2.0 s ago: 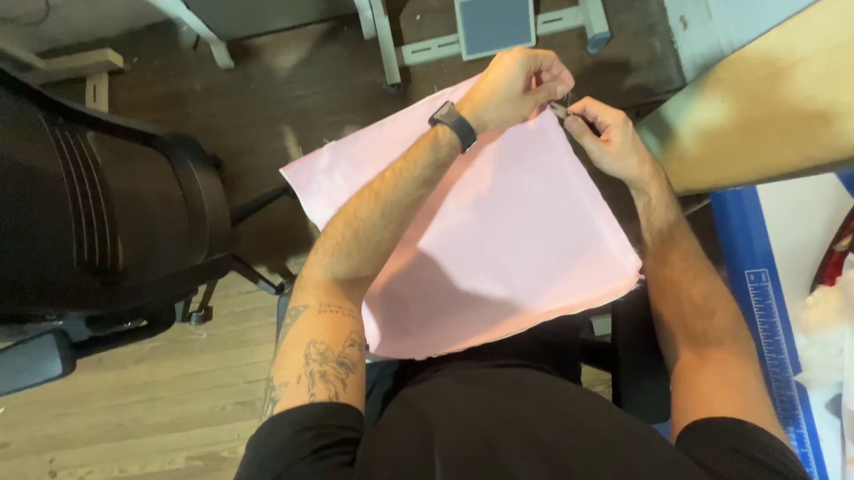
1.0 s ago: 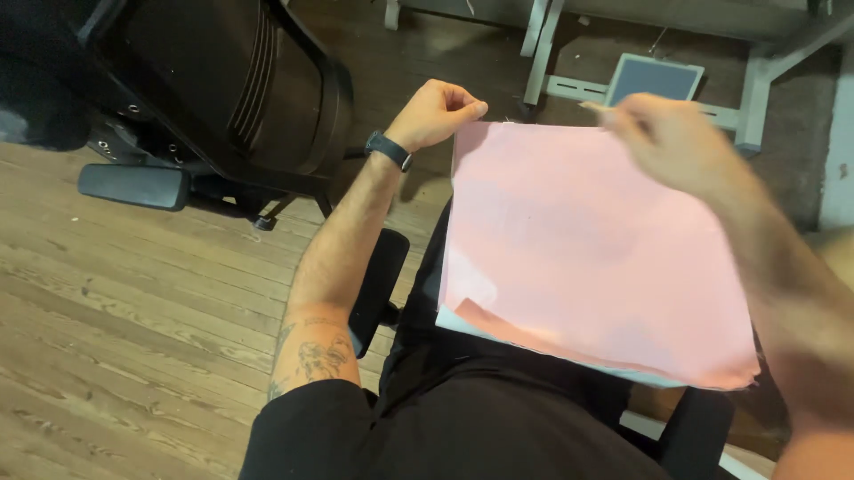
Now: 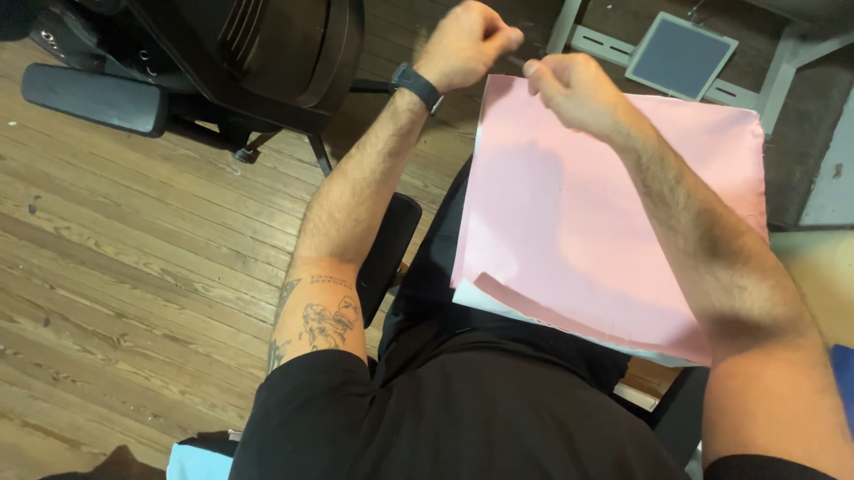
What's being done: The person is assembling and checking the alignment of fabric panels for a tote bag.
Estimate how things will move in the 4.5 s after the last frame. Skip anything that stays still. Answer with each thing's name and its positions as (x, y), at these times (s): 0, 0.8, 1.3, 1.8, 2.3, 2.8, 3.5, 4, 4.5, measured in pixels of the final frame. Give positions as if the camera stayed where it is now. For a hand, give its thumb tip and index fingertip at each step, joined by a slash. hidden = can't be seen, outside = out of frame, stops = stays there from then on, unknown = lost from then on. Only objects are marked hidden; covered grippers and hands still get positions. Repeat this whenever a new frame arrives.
pink, white, blue and black fabric tote bag: (603, 220) (589, 221) (591, 222) (629, 241) (659, 248) (627, 158) (657, 176) (626, 183) (628, 172)
small black thread snips: (520, 63) (545, 83) (538, 84) (681, 213) outside outside (844, 194) hidden hidden
left hand: (518, 36)/(506, 44) (523, 73)/(522, 74) (529, 67)/(520, 73) (508, 148)/(510, 114) (523, 255)/(521, 239) outside (624, 12)/outside (532, 136)/(531, 107) (509, 133)/(505, 111)
right hand: (532, 69)/(536, 97) (553, 88)/(562, 111) (550, 85)/(559, 108) (778, 196)/(785, 190) (788, 360)/(836, 359) (826, 247)/(843, 245) (787, 196)/(793, 195) outside (665, 325)/(693, 318)

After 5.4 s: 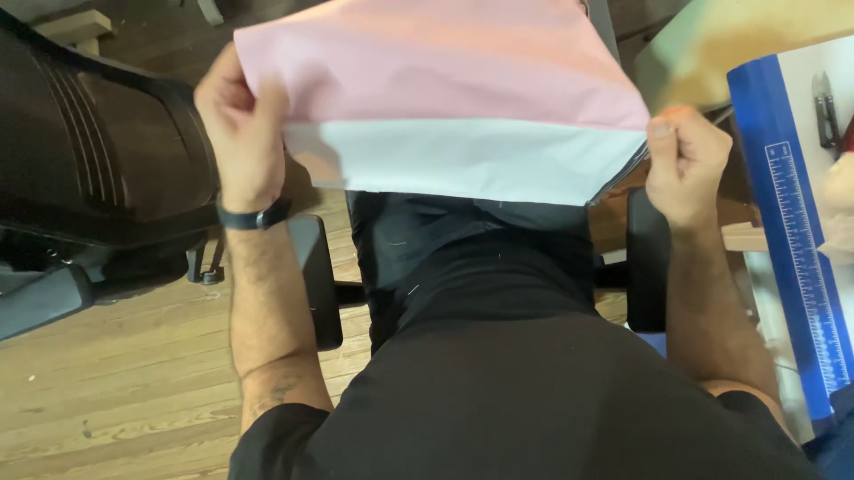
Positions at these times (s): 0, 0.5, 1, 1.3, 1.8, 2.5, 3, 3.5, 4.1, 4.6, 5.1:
pink, white, blue and black fabric tote bag: (447, 93) (453, 97) (457, 96) (465, 87) (455, 93) (530, 112) (506, 90) (565, 97) (575, 112) (581, 177) (543, 238)
left hand: (271, 59)/(279, 54) (293, 83)/(295, 73) (294, 82)/(296, 77) (299, 118)/(304, 116) (301, 174)/(313, 180) (601, 240)/(687, 204) (577, 199)/(603, 144) (678, 277)/(674, 271) (628, 300)/(651, 301) (323, 8)/outside (545, 75)/(588, 51)
right hand: (647, 117)/(648, 139) (647, 112)/(648, 134) (646, 112)/(640, 134) (622, 62)/(609, 95) outside outside (555, 99)/(549, 102) (511, 131)/(502, 120) (526, 174)/(521, 165) (519, 171)/(516, 164) (532, 187)/(532, 184)

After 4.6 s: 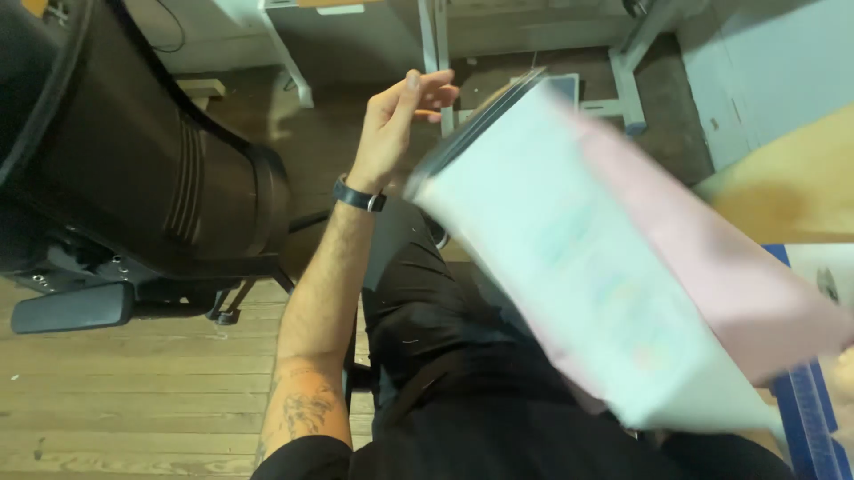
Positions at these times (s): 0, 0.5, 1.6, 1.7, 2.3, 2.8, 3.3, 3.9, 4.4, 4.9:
pink, white, blue and black fabric tote bag: (614, 260) (566, 310) (581, 257) (592, 250) (552, 255) (586, 227) (535, 142) (557, 124) (531, 137) (569, 175)
left hand: (419, 77)/(447, 68) (607, 171)/(648, 157) (508, 180)/(533, 178) (541, 189)/(562, 188) (525, 285)/(488, 252) (432, 240)/(409, 229) (430, 158)/(417, 148) (539, 183)/(522, 176) (415, 127)/(427, 127) (454, 132)/(447, 135)
right hand: (555, 242)/(553, 236) (565, 260)/(565, 257) (583, 200)/(581, 210) (577, 197)/(576, 209) (559, 179)/(560, 198) (722, 125)/(666, 137) (650, 130)/(612, 118) (603, 188)/(576, 171) (648, 193)/(614, 179) (732, 198)/(691, 224)

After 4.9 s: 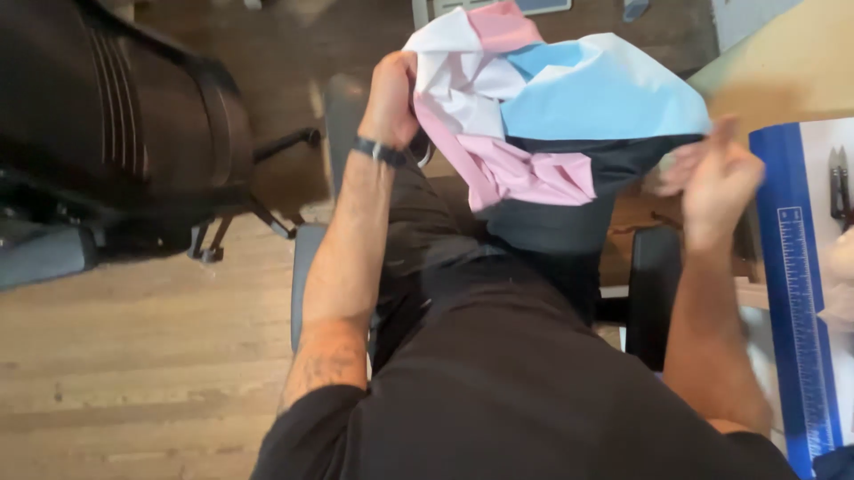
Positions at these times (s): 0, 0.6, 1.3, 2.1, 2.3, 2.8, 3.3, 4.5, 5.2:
pink, white, blue and black fabric tote bag: (547, 113) (525, 124) (515, 136) (525, 122) (531, 126) (515, 98) (492, 102) (491, 76) (489, 80)
left hand: (417, 75)/(410, 79) (462, 78)/(423, 18) (426, 7)/(424, 19) (330, 38)/(345, 46) (317, 17)/(329, 36) (511, 46)/(494, 46) (409, 19)/(409, 61) outside (461, 83)/(472, 47)
right hand: (720, 124)/(676, 155) (521, 132)/(492, 105) (608, 103)/(601, 79) (688, 89)/(698, 76) (715, 106)/(718, 101) (644, 91)/(643, 72) (633, 110)/(629, 96) (574, 101)/(601, 98) (557, 76)/(582, 31)

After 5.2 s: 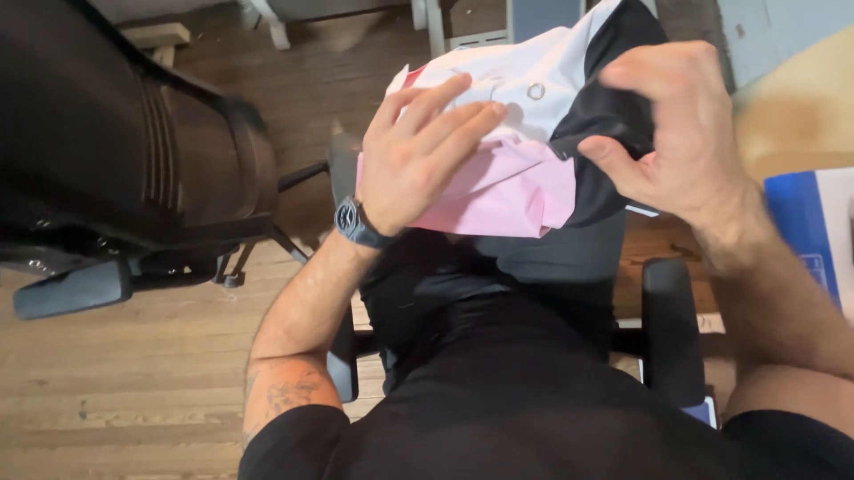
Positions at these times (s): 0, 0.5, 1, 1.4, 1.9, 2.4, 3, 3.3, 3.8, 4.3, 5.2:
pink, white, blue and black fabric tote bag: (514, 133) (542, 170) (550, 218) (558, 212) (544, 128) (569, 214) (555, 232) (538, 250) (531, 240) (518, 247) (524, 239)
left hand: (486, 133)/(499, 103) (508, 188)/(538, 173) (483, 213)/(503, 206) (516, 188)/(480, 192) (493, 101)/(480, 100) (540, 148)/(541, 130) (545, 197)/(550, 182) (536, 192)/(540, 175) (532, 210)/(543, 204) (515, 204)/(524, 192) (520, 200)/(526, 185)
right hand: (579, 135)/(606, 95) (600, 230)/(579, 213) (576, 247)/(574, 230) (582, 163)/(609, 159) (630, 142)/(635, 162) (610, 148)/(619, 136) (606, 179)/(611, 171) (584, 210)/(600, 180) (572, 220)/(572, 209) (568, 217)/(572, 200) (583, 214)/(569, 192)

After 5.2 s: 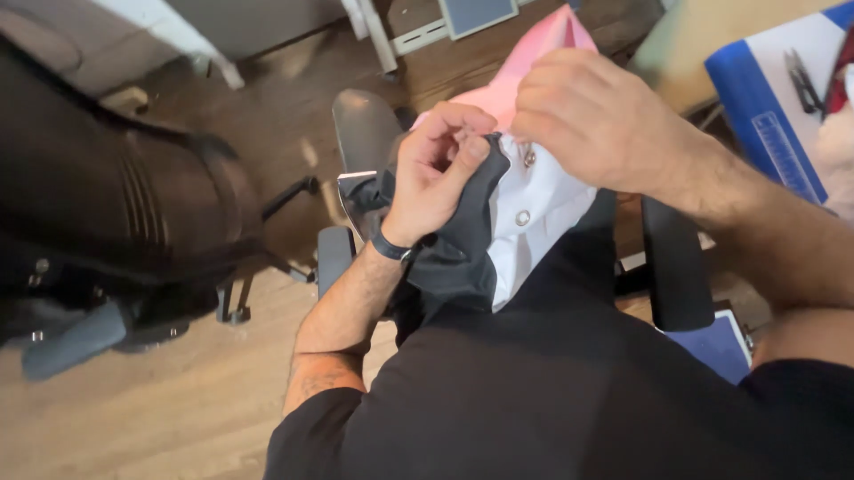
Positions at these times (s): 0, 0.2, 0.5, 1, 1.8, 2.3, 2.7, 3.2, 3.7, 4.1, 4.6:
pink, white, blue and black fabric tote bag: (494, 180) (488, 175) (483, 182) (501, 151) (511, 133) (539, 131) (529, 133) (509, 115) (467, 89) (438, 87) (404, 69)
left hand: (483, 148)/(486, 133) (468, 137)/(473, 126) (443, 122)/(451, 113) (492, 128)/(490, 121) (470, 81)/(461, 74) (438, 138)/(430, 111) (442, 94)/(434, 67) (377, 109)/(371, 101) (258, 138)/(258, 133) (233, 140)/(232, 133) (183, 80)/(185, 69)
right hand: (539, 142)/(519, 122) (515, 108)/(512, 102) (491, 111)/(483, 97) (509, 106)/(513, 106) (489, 74)/(493, 66) (608, 57)/(654, 20) (596, 126)/(591, 131) (630, 76)/(605, 82) outside (568, 58)/(551, 69) (583, 58)/(566, 58)

